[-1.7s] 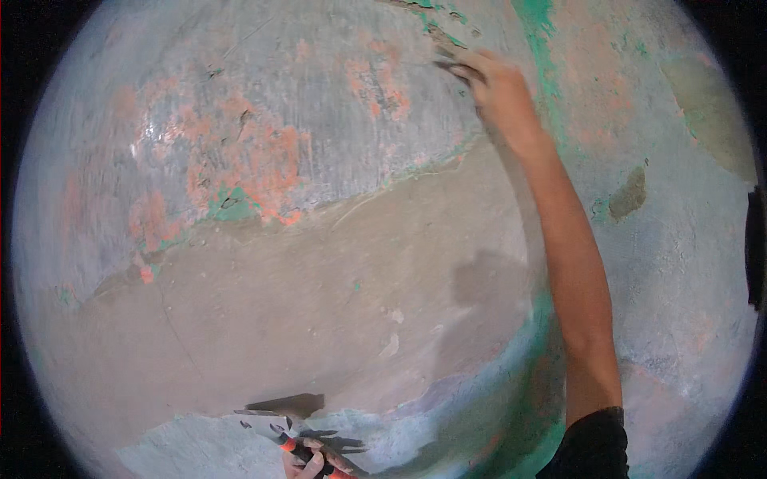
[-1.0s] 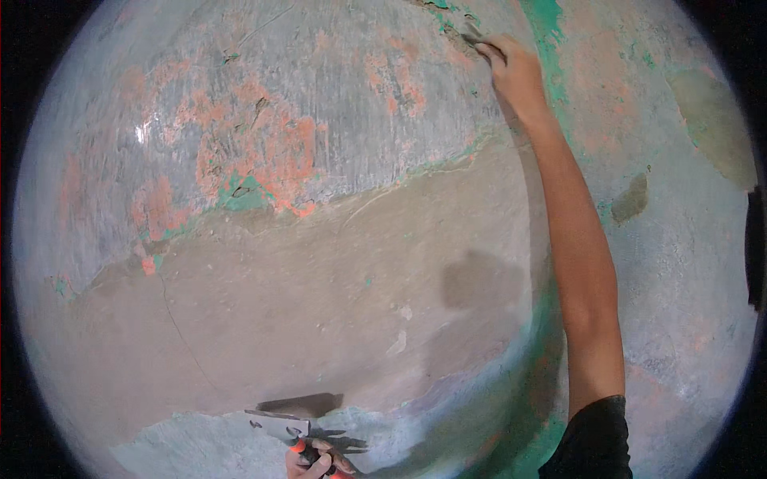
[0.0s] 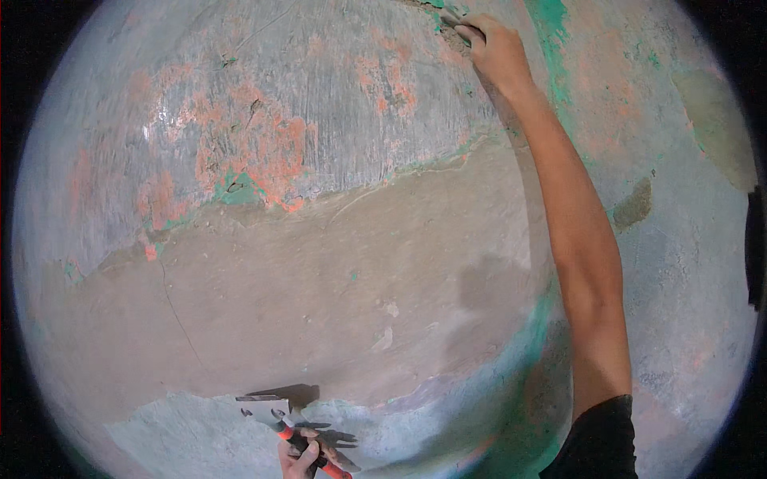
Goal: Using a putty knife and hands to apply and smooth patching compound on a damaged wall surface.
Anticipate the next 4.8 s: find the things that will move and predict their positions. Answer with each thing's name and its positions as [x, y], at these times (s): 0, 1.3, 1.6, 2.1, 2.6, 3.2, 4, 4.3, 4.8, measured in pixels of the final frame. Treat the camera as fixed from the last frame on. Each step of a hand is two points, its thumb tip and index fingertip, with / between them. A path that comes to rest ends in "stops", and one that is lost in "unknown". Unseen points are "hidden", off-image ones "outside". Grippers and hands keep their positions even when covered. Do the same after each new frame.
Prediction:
wide putty knife with orange and black handle: [282, 426] [313, 432] [328, 427] [335, 423] [352, 426] [352, 420] [346, 420] stops
pale hand-held scrubbing brush: [459, 23] [480, 41] [485, 49] [500, 61] [511, 56] [541, 76] [521, 99] [507, 122] [504, 120]
left hand: [313, 442]/[314, 432] [340, 444]/[335, 432] [354, 438]/[358, 431] [361, 437]/[363, 430] [378, 438]/[382, 431] [379, 433]/[382, 425] [372, 440]/[376, 430] stops
right hand: [466, 28]/[467, 19] [484, 46]/[487, 39] [486, 51]/[487, 41] [504, 64]/[506, 59] [515, 59]/[516, 52] [540, 78]/[543, 74] [522, 105]/[523, 96] [513, 122]/[511, 115] [507, 129]/[510, 126]

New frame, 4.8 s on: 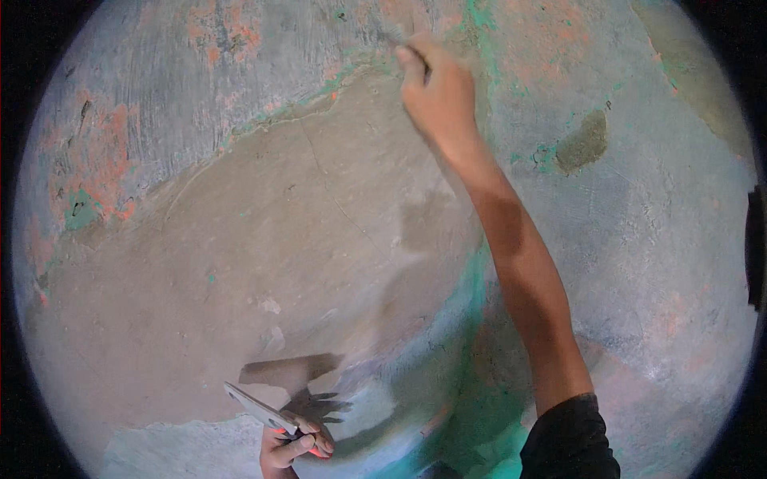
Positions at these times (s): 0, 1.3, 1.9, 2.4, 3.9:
wide putty knife with orange and black handle: [276, 423] [409, 434] [389, 442] [406, 472] [439, 444]
pale hand-held scrubbing brush: [405, 48] [533, 154] [529, 160] [529, 172] [526, 225]
left hand: [310, 442]/[308, 428] [417, 456]/[423, 451] [396, 460]/[403, 454] outside [440, 457]/[447, 457]
right hand: [409, 57]/[414, 55] [523, 196]/[528, 158] [518, 201]/[522, 159] [517, 210]/[523, 171] [535, 241]/[527, 227]

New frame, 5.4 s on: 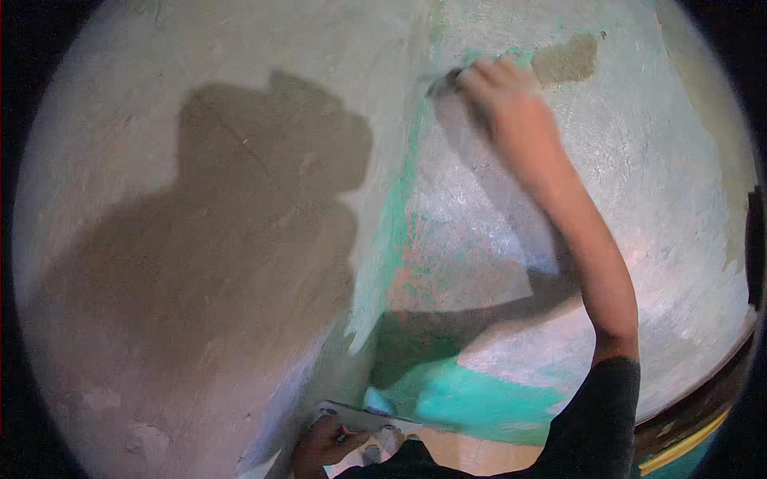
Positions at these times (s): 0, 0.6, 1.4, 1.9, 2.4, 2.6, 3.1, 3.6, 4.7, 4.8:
wide putty knife with orange and black handle: [357, 424] [349, 422] [351, 418] [358, 417] [351, 413] [350, 411] [350, 412] [349, 414] [319, 410] [327, 406]
pale hand-held scrubbing brush: [464, 78] [474, 100] [416, 207] [438, 146] [471, 80] [468, 72] [445, 55] [459, 41] [551, 152] [592, 135]
left hand: [368, 438]/[366, 436] [358, 431]/[355, 421] [359, 429]/[356, 428] [366, 422]/[360, 422] [364, 421]/[360, 420] [363, 422]/[360, 422] [363, 424]/[361, 421] [330, 416]/[343, 420] [342, 418]/[332, 426] [344, 422]/[337, 427]
right hand: [482, 95]/[476, 80] [484, 134]/[479, 117] [431, 221]/[424, 215] [451, 165]/[441, 157] [467, 108]/[472, 98] [459, 82]/[468, 86] [434, 64]/[441, 72] [454, 50]/[459, 44] [559, 173]/[560, 162] [593, 170]/[593, 147]

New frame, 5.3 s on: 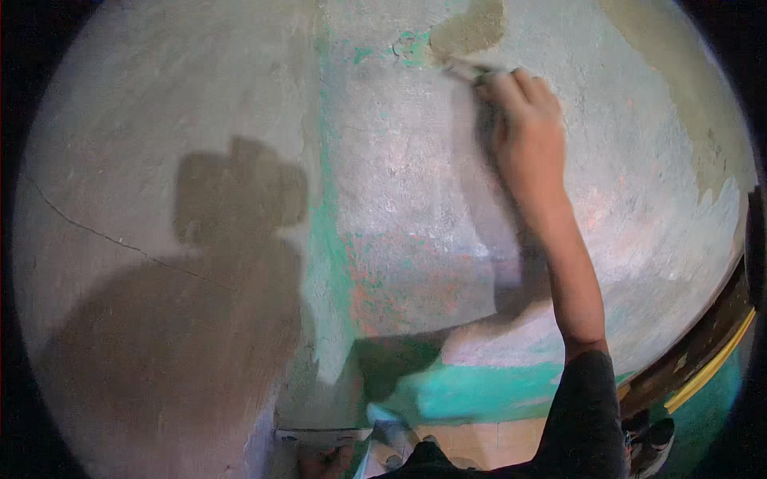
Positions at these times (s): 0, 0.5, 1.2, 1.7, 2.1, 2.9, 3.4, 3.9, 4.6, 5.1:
wide putty knife with orange and black handle: [321, 438] [328, 435] [338, 431] [337, 424] [346, 423] [343, 430] [338, 440] [338, 439] [329, 441] [339, 421]
pale hand-held scrubbing brush: [478, 73] [440, 54] outside outside outside outside [510, 29] [378, 201] [448, 210] [532, 222]
left hand: [353, 458]/[353, 464] [339, 442]/[341, 449] [342, 441]/[345, 447] [335, 432]/[340, 433] [345, 438]/[348, 438] [332, 438]/[335, 455] [353, 449]/[349, 443] [349, 448]/[344, 450] [344, 450]/[334, 450] [348, 432]/[357, 431]
right hand: [503, 109]/[491, 88] [470, 84]/[453, 66] outside outside outside outside [523, 47]/[519, 36] [402, 226]/[390, 211] [459, 240]/[452, 219] [535, 247]/[534, 230]

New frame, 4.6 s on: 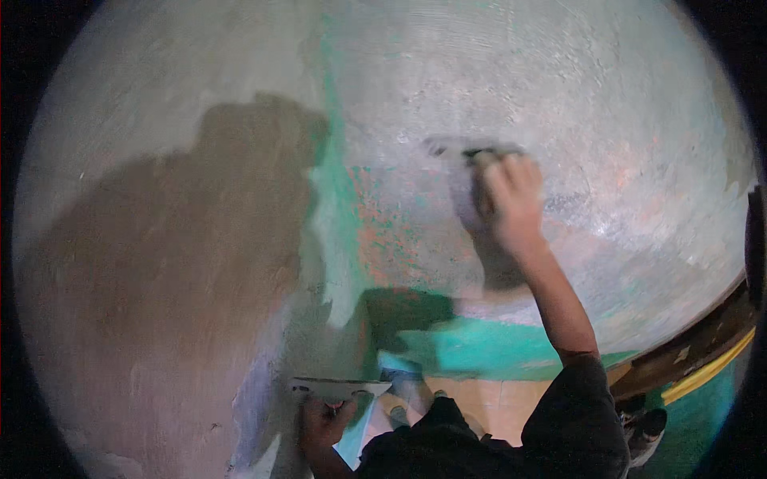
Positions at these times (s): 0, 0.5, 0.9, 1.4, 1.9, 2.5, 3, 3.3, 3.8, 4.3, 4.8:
wide putty knife with orange and black handle: [336, 393] [346, 373] [501, 276] [539, 229] [507, 209] [583, 267] [560, 278] [581, 269] [592, 265] [588, 267] [580, 271]
pale hand-held scrubbing brush: [475, 148] [564, 173] [518, 194] [516, 174] [496, 167] [459, 221] [370, 210] [371, 189] [364, 168] [367, 110] [440, 72]
left hand: [350, 404]/[340, 404] [354, 386]/[364, 385] [492, 288]/[480, 280] [518, 235]/[505, 235] [524, 235]/[502, 214] [482, 254]/[459, 226] [397, 225]/[387, 224] [392, 203]/[386, 207] [382, 183]/[375, 187] [388, 131]/[380, 136] [451, 95]/[444, 96]
right hand: [485, 183]/[479, 158] [565, 200]/[566, 181] [522, 240]/[523, 205] [535, 231]/[543, 206] [492, 277]/[487, 248] [567, 296]/[547, 284] [555, 299]/[535, 297] [567, 297]/[549, 286] [573, 292]/[559, 276] [567, 291]/[551, 279] [560, 292]/[547, 277]

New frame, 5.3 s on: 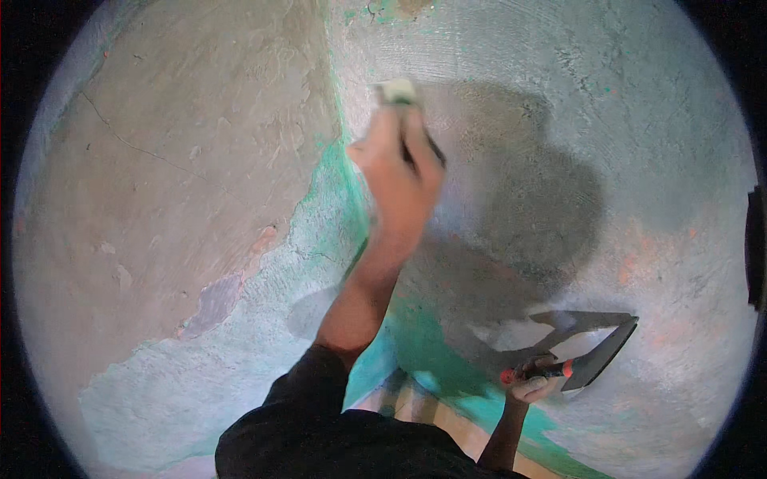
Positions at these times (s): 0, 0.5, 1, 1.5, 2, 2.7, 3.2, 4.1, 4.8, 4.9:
wide putty knife with orange and black handle: [573, 368] [566, 366] [567, 366] [570, 365] [572, 367] [574, 368] [579, 369] [590, 373] [597, 370] [598, 370]
pale hand-held scrubbing brush: [399, 101] [415, 104] [416, 104] [387, 151] [376, 213] [379, 245] [393, 271] [393, 259] [402, 275] [392, 240]
left hand: [428, 135]/[428, 130] [428, 127]/[425, 133] [442, 131]/[433, 138] [397, 164]/[396, 171] [388, 224]/[387, 223] [387, 255]/[388, 252] [402, 277]/[403, 272] [400, 264]/[398, 259] [407, 281]/[401, 272] [395, 251]/[390, 244]
right hand: [539, 379]/[548, 353] [541, 374]/[538, 356] [542, 388]/[544, 371] [536, 373]/[544, 355] [541, 380]/[537, 360] [543, 378]/[539, 361] [545, 379]/[540, 358] [552, 379]/[544, 364] [558, 378]/[553, 361] [564, 379]/[554, 362]

